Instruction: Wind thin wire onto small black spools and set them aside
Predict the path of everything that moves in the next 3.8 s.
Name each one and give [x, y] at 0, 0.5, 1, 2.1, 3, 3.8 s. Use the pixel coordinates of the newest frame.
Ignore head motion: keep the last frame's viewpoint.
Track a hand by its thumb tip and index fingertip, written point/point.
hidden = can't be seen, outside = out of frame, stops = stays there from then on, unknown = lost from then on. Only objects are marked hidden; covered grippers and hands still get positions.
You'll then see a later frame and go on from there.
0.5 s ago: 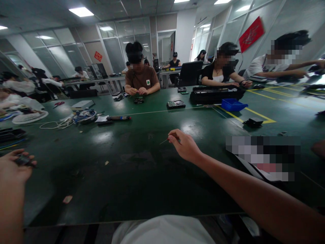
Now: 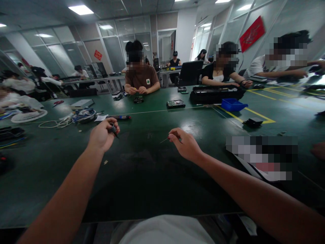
small black cylindrical spool with silver rim: [112, 129] [153, 139] [153, 139] [154, 141] stops
left hand: [113, 128]/[114, 121] [152, 140]/[157, 135] [156, 143]/[156, 136] [157, 145]/[159, 137] stops

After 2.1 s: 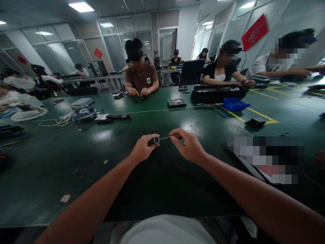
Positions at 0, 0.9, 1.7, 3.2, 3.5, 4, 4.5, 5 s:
right hand: [172, 137]/[169, 136] [171, 136]/[167, 131] [172, 136]/[169, 136] [171, 137]/[169, 137] [172, 135]/[169, 138] [172, 134]/[168, 138] [172, 136]/[168, 136] [178, 126]/[177, 131]

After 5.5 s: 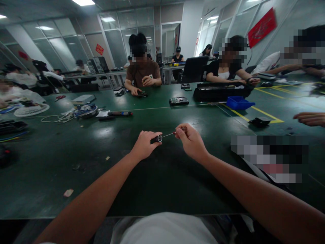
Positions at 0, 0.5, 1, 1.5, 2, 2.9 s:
small black cylindrical spool with silver rim: [157, 139] [158, 140] [155, 136] hidden hidden [88, 130]
left hand: [161, 143]/[163, 134] [160, 144]/[162, 136] [159, 139]/[159, 131] [162, 142]/[164, 138] [164, 143]/[165, 142] [89, 123]/[91, 124]

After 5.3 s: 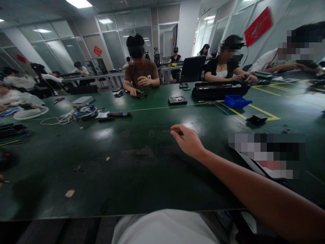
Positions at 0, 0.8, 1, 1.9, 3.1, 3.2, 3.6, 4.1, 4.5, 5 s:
thin metal tool with red handle: [173, 131] [172, 131] [172, 132] [177, 131] [171, 137] [171, 137] [170, 138] [169, 138] [172, 133] [174, 131]
right hand: [172, 132]/[170, 130] [172, 133]/[170, 130] [172, 133]/[170, 131] [179, 128]/[176, 128] [172, 133]/[169, 137] [172, 134]/[169, 135] [171, 134]/[168, 137] [170, 137]/[166, 138] [172, 132]/[172, 132] [175, 127]/[174, 129]

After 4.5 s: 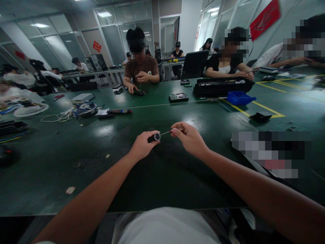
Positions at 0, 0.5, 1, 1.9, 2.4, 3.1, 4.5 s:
right hand: [173, 129]/[172, 129] [176, 125]/[175, 127] [172, 132]/[171, 132] [172, 133]/[167, 130] [171, 134]/[167, 129] [173, 131]/[169, 132] [179, 121]/[178, 125]

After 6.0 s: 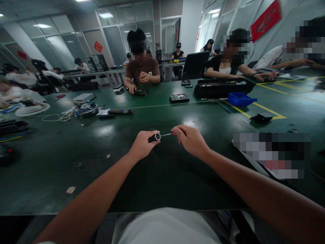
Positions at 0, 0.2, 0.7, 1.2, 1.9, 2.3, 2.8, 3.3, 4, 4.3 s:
thin metal tool with red handle: [173, 134] [173, 133] [173, 134] [173, 135] [178, 129] [174, 130] [173, 131] [172, 133] [173, 135] [176, 129]
right hand: [174, 129]/[172, 133] [174, 131]/[171, 129] [174, 131]/[171, 131] [174, 131]/[171, 132] [180, 122]/[179, 126] [175, 126]/[174, 128] [175, 127]/[174, 128] [173, 133]/[170, 133] [175, 131]/[171, 129] [178, 123]/[177, 127]

